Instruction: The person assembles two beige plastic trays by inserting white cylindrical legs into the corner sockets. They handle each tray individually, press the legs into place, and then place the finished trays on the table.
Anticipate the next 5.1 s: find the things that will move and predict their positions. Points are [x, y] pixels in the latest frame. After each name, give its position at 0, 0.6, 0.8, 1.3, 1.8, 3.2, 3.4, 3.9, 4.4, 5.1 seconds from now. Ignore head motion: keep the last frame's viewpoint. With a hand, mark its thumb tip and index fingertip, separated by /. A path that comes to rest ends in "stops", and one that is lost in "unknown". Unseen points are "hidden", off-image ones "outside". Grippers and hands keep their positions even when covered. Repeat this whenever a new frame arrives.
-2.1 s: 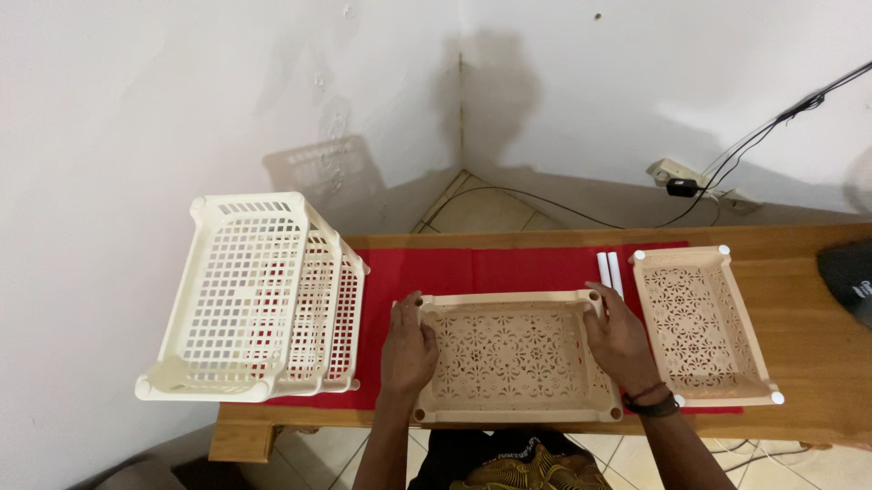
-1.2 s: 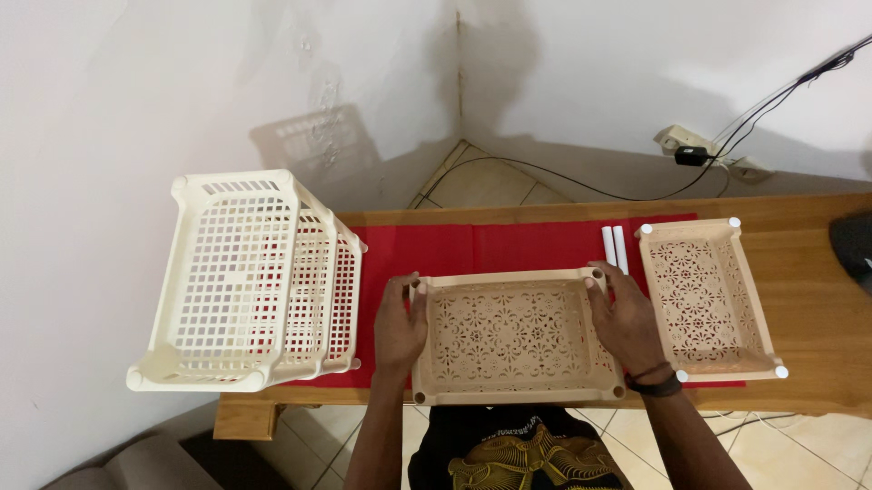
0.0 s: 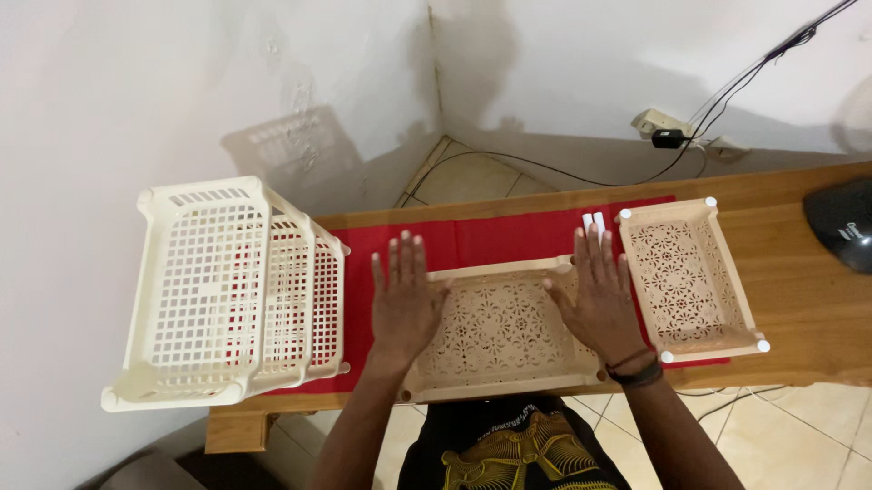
left hand: [446, 281]/[416, 241] [611, 255]/[581, 263] [609, 257]/[567, 267] [608, 252]/[570, 264] [614, 250]/[574, 279] [627, 254]/[579, 261] [629, 247]/[619, 221] [620, 241]/[618, 209] [627, 251]/[611, 251] [612, 227]/[601, 192]
right hand: [546, 282]/[582, 228] [535, 345]/[559, 294] [537, 350]/[558, 296] [535, 351]/[553, 297] [535, 329]/[567, 279] [565, 323]/[594, 295] [555, 315]/[603, 274] [554, 318]/[595, 274] [559, 317]/[604, 276] [558, 316]/[595, 274]

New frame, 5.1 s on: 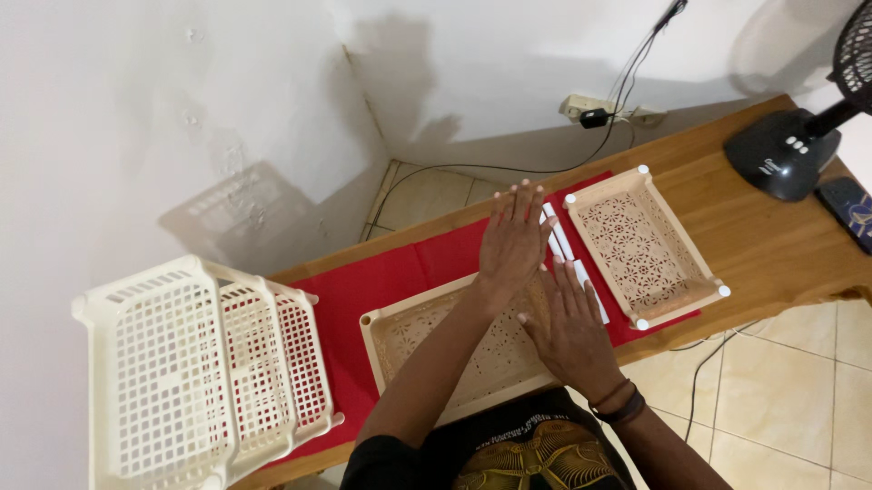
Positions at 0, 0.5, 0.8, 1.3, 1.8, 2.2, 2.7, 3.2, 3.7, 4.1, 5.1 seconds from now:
left hand: [555, 218]/[538, 186] [439, 281]/[403, 243] [375, 337]/[334, 307] [373, 386]/[341, 359] [386, 381]/[360, 355] [381, 381]/[355, 354] [388, 376]/[398, 389] [386, 378]/[389, 384] [351, 330]/[347, 315] [353, 326]/[341, 309] [424, 300]/[390, 260]
right hand: [522, 317]/[548, 268] [444, 320]/[445, 269] [383, 354]/[377, 303] [344, 337]/[345, 313] [330, 319]/[331, 283] [332, 321]/[327, 283] [329, 331]/[343, 316] [329, 327]/[345, 315] [314, 320]/[319, 274] [335, 323]/[338, 275] [434, 298]/[445, 245]

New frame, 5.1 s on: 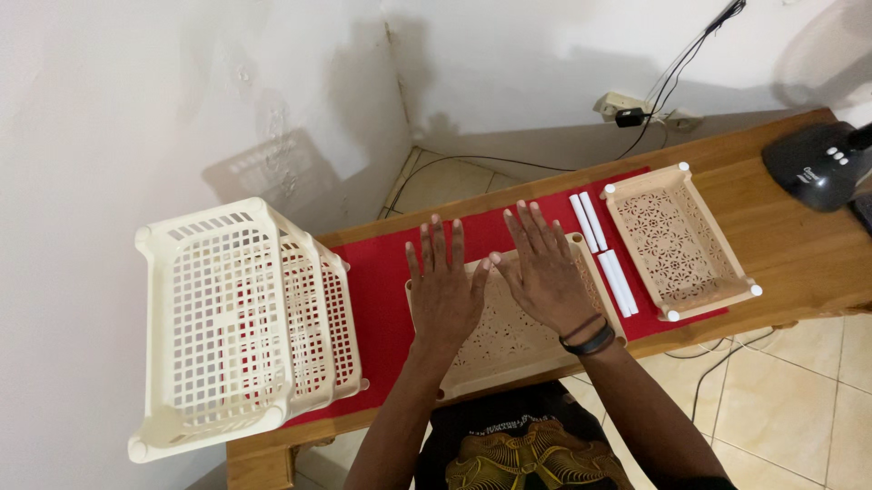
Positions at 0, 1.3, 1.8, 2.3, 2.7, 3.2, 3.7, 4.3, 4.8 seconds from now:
white cylindrical leg: [613, 284] [613, 284] [613, 284] [613, 284] [613, 284] [613, 284] [613, 284] [614, 284] [632, 274]
left hand: [487, 263]/[454, 223] [537, 267]/[500, 227] [653, 259]/[607, 224] [681, 262]/[648, 229] [680, 265]/[652, 235] [630, 284]/[611, 259] [627, 281]/[606, 284] [619, 281]/[601, 273] [640, 268]/[613, 254]
right hand: [497, 262]/[511, 212] [546, 264]/[559, 218] [658, 256]/[663, 211] [694, 258]/[698, 214] [683, 261]/[684, 224] [632, 274]/[629, 242] [620, 275]/[615, 249] [619, 277]/[613, 250] [632, 267]/[626, 238]

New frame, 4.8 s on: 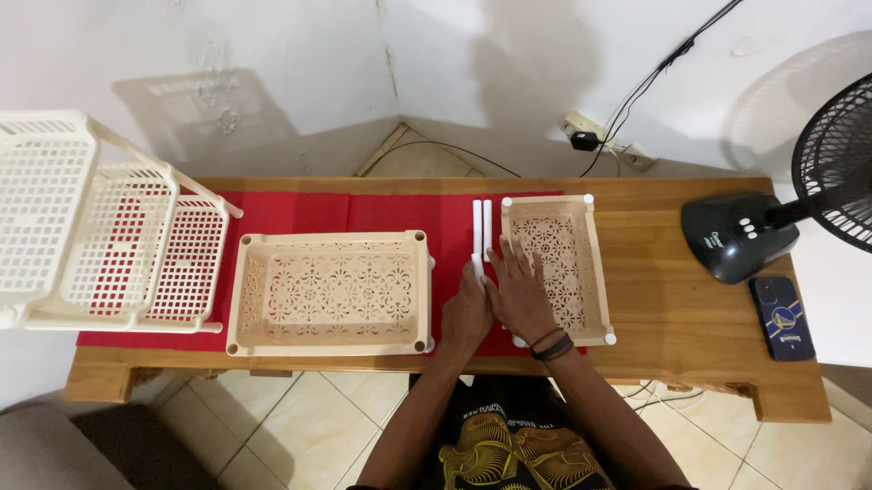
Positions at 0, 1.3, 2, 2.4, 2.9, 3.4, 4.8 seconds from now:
white cylindrical leg: [481, 286] [424, 297] [212, 327] [190, 325] [195, 326] [194, 336] [166, 369]
left hand: [488, 281]/[474, 263] [439, 304]/[417, 260] [244, 329]/[238, 284] [226, 327]/[230, 286] [226, 333]/[232, 291] [231, 342]/[238, 303] [201, 363]/[247, 337]
right hand: [484, 280]/[491, 250] [435, 286]/[429, 255] [239, 315]/[245, 282] [206, 313]/[216, 280] [209, 313]/[222, 268] [210, 320]/[202, 292] [158, 348]/[182, 289]

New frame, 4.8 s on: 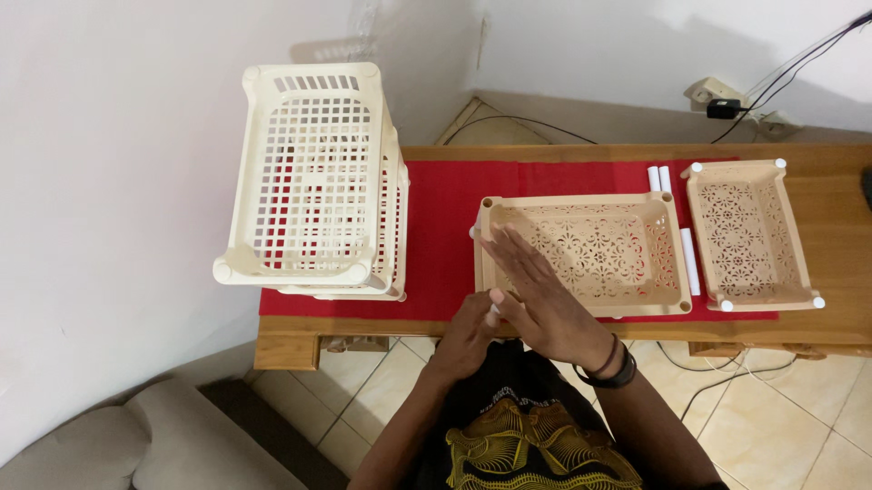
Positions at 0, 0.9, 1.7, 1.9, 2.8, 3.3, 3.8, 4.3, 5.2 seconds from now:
left hand: [496, 313]/[508, 292] [475, 302]/[510, 305] [533, 318]/[518, 277] [503, 299]/[506, 263] [523, 304]/[518, 267] [504, 291]/[519, 276] [518, 300]/[514, 268] [520, 326]/[481, 259] [534, 325]/[506, 256]
right hand: [494, 294]/[487, 238] [472, 297]/[469, 229] [449, 311]/[451, 244] [446, 309]/[447, 248] [454, 299]/[458, 244] [461, 300]/[466, 254] [451, 306]/[464, 249] [485, 314]/[516, 244] [503, 303]/[526, 251]

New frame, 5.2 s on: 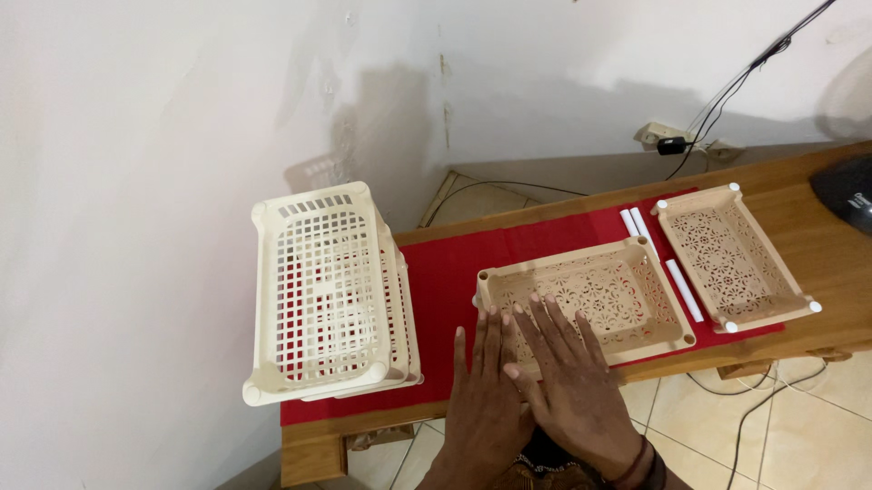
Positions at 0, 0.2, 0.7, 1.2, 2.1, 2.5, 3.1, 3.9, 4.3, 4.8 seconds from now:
white cylindrical leg: [684, 290] [684, 290] [684, 290] [684, 290] [684, 290] [684, 290] [684, 290] [684, 290] [670, 280] [746, 261]
left hand: [546, 386]/[506, 322] [559, 379]/[512, 312] [652, 364]/[598, 292] [739, 333]/[688, 264] [804, 322]/[775, 250] [781, 309]/[752, 253] [683, 297]/[662, 272] [661, 300]/[651, 300] [683, 294]/[667, 299] [746, 293]/[730, 285]
right hand: [511, 369]/[523, 313] [531, 366]/[539, 308] [622, 335]/[629, 279] [723, 309]/[727, 255] [806, 293]/[802, 246] [784, 292]/[778, 250] [686, 295]/[681, 264] [681, 294]/[671, 270] [689, 287]/[679, 260] [747, 263]/[743, 223]

